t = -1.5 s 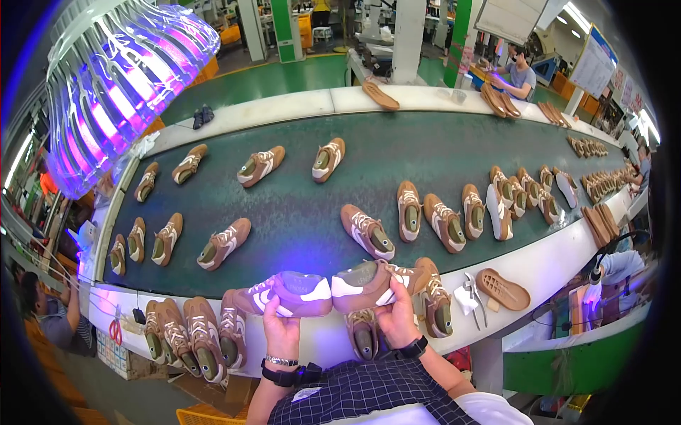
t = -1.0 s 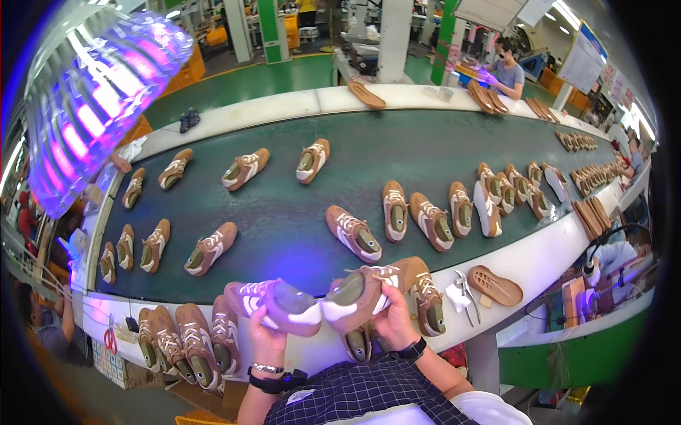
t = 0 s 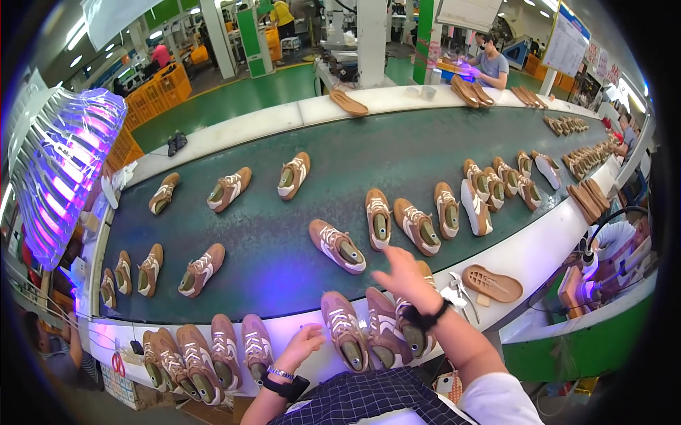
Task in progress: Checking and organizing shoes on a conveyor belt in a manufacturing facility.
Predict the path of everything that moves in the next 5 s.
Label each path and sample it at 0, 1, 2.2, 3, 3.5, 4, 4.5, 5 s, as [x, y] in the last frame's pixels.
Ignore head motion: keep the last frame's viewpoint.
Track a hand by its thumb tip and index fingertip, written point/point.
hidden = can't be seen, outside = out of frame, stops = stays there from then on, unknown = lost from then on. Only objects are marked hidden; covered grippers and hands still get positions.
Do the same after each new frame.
brown sneaker with white stripe: [345, 329] [347, 332] [363, 322] [348, 321] [354, 300] [390, 293] [393, 290] [397, 287]
brown sneaker with white stripe: [336, 245] [287, 339] [307, 331] [290, 347] [300, 316] [287, 319] [290, 315] [294, 314]
left hand: [324, 337]/[322, 327] [271, 345]/[297, 334] [288, 337]/[320, 328] [275, 347]/[309, 341] [283, 324]/[303, 302] [275, 324]/[275, 310] [279, 320]/[282, 306] unknown
right hand: [378, 273]/[384, 249] [351, 352]/[364, 318] [384, 347]/[370, 304] [383, 333]/[356, 301] [371, 293]/[351, 285] [381, 292]/[373, 282] stops

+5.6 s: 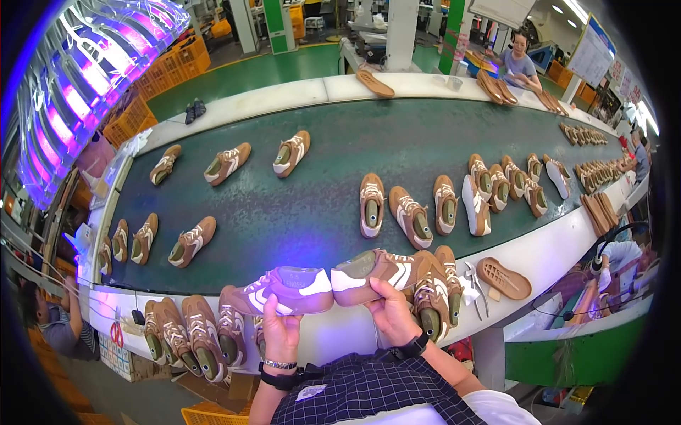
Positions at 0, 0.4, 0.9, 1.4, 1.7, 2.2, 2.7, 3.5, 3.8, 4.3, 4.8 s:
brown sneaker with white stripe: [430, 300] [430, 300] [430, 300] [430, 300] [461, 307] [456, 302] [454, 274] [412, 285] [420, 281] [447, 260] [445, 260]
brown sneaker with white stripe: [378, 276] [382, 276] [381, 298] [351, 342] stops
brown sneaker with white stripe: [283, 292] [287, 301] [292, 311] [295, 330] [306, 316] [327, 310] [331, 312] [312, 321] [330, 291] [316, 291] [317, 292]
right hand: [374, 280]/[368, 269] [377, 280]/[370, 268] [379, 301]/[365, 291] [420, 315]/[451, 287] [442, 304]/[454, 281] [440, 308]/[449, 299] [440, 305]/[404, 280] [416, 314]/[387, 277] [398, 287]/[373, 276] [420, 273]/[407, 253] unknown

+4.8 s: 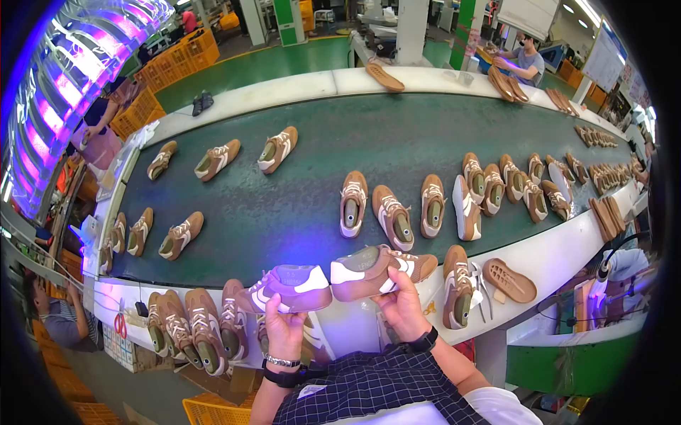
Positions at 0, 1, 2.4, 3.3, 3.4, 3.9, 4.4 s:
brown sneaker with white stripe: [379, 275] [393, 272] [390, 309] stops
brown sneaker with white stripe: [284, 290] [291, 289] [312, 315] [315, 312] [318, 313] [323, 313] [316, 287]
brown sneaker with white stripe: [380, 319] [380, 319] [380, 319] [395, 291] [389, 290] [402, 290] [421, 263]
left hand: [276, 294]/[279, 281] [287, 294]/[290, 282] [298, 320]/[309, 298] [298, 316]/[335, 316] [305, 316]/[346, 318] [311, 317]/[353, 318] [300, 297]/[310, 264]

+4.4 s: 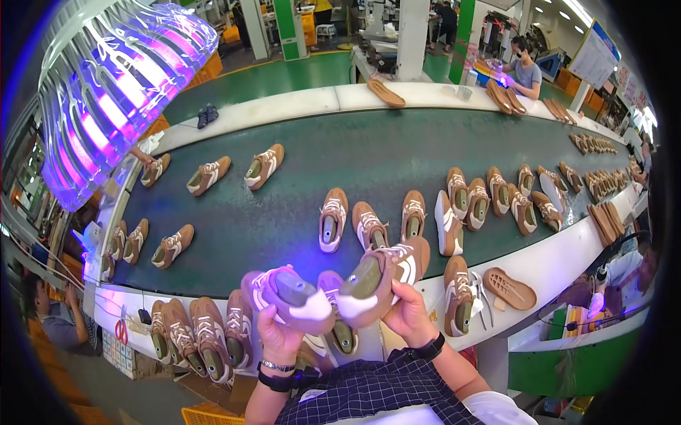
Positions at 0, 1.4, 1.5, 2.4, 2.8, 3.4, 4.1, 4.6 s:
brown sneaker with white stripe: [314, 348] [314, 348] [314, 348] [314, 348] [314, 348] [314, 348] [336, 340] [327, 335]
brown sneaker with white stripe: [287, 299] [302, 300] [302, 300] [281, 268] [270, 257] [254, 241] stops
brown sneaker with white stripe: [383, 279] [391, 284] [391, 283] [373, 287] [346, 229] [316, 163] stops
brown sneaker with white stripe: [333, 219] [333, 219] [333, 219] [333, 219] [343, 222] [359, 228] [394, 317] [385, 312]
left hand: [271, 307]/[284, 278] [292, 303]/[297, 291] [293, 304]/[297, 291] [266, 270]/[283, 256] [257, 283]/[263, 280] [303, 347]/[304, 339] [337, 359]/[324, 348] [314, 363]/[309, 336]
right hand: [395, 282]/[376, 269] [396, 284]/[385, 273] [397, 284]/[386, 274] [389, 280]/[367, 280] [327, 188]/[332, 192] [380, 255]/[362, 238] [412, 335]/[388, 323] [412, 331]/[382, 314]

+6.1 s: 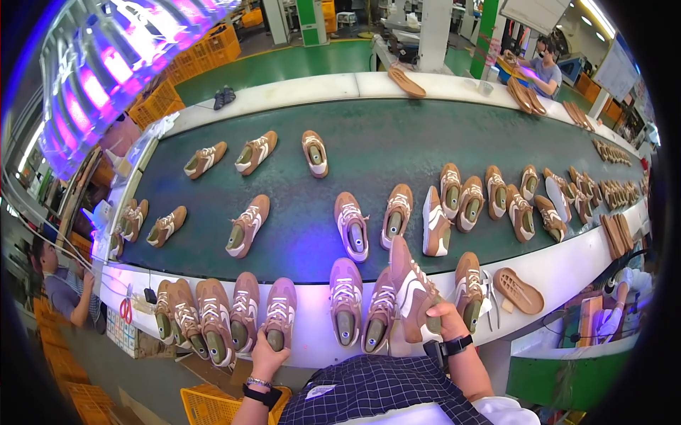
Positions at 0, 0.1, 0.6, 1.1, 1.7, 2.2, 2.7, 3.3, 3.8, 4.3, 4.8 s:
brown sneaker with white stripe: [279, 313] [278, 315] [321, 305] [325, 305] [323, 299] [304, 294] [296, 289] [306, 293] [315, 296] [278, 272] [281, 273]
brown sneaker with white stripe: [414, 290] [403, 288] [380, 299] [387, 300] [383, 282] [365, 292] [351, 294] [353, 292] [356, 291] [378, 273] [376, 274]
left hand: [284, 345]/[262, 327] [283, 346]/[266, 323] [303, 350]/[313, 310] [310, 351]/[310, 308] [334, 347]/[311, 304] [295, 344]/[295, 299] [269, 327]/[286, 295] [274, 303]/[286, 275] [272, 271]/[288, 256] [270, 276]/[275, 262] [271, 275]/[278, 263]
right hand: [430, 312]/[416, 284] [423, 309]/[405, 278] [409, 325]/[379, 293] [418, 325]/[387, 288] [407, 320]/[390, 269] [381, 334]/[377, 286] [373, 328]/[361, 288] [373, 273]/[361, 242] [384, 264]/[374, 246] [386, 273]/[383, 259] [383, 274]/[380, 262]

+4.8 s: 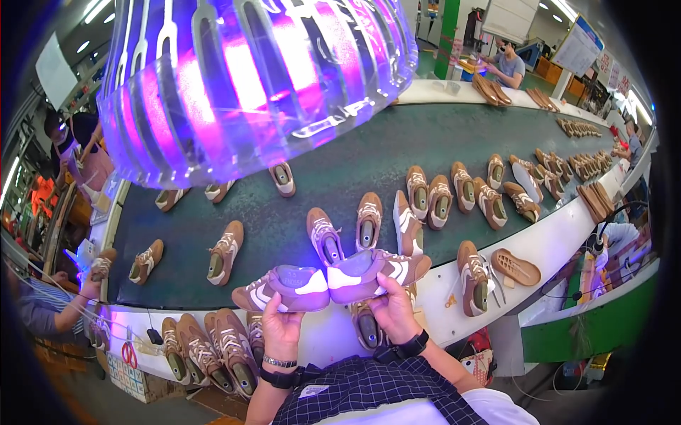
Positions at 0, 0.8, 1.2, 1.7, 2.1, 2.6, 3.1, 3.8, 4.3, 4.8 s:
brown sneaker with white stripe: [284, 290] [283, 289] [284, 286] [272, 289] [275, 268] [254, 246] [254, 246] hidden hidden hidden
brown sneaker with white stripe: [376, 275] [370, 275] [371, 273] [378, 271] [358, 284] [305, 174] [305, 174] hidden hidden hidden
brown sneaker with white stripe: [325, 235] [325, 235] [325, 235] [325, 235] [325, 235] [315, 244] [296, 285] [302, 338] [294, 316] [311, 309]
brown sneaker with white stripe: [368, 221] [368, 221] [368, 221] [368, 221] [368, 221] [368, 221] [355, 226] [377, 313] [357, 292] [353, 287]
left hand: [277, 293]/[279, 281] [275, 292]/[278, 281] [278, 290]/[280, 279] [276, 295]/[271, 279] [262, 271]/[280, 260] [267, 270]/[266, 272] [281, 293]/[291, 286] [293, 317]/[324, 326] [286, 317]/[313, 323] [293, 311]/[307, 297]
right hand: [381, 275]/[375, 265] [377, 275]/[373, 264] [377, 274]/[373, 265] [378, 278]/[376, 261] [377, 283]/[356, 284] [317, 225]/[330, 216] [338, 239]/[352, 230] [398, 313]/[373, 292] [394, 323]/[378, 275] [365, 327]/[373, 263]

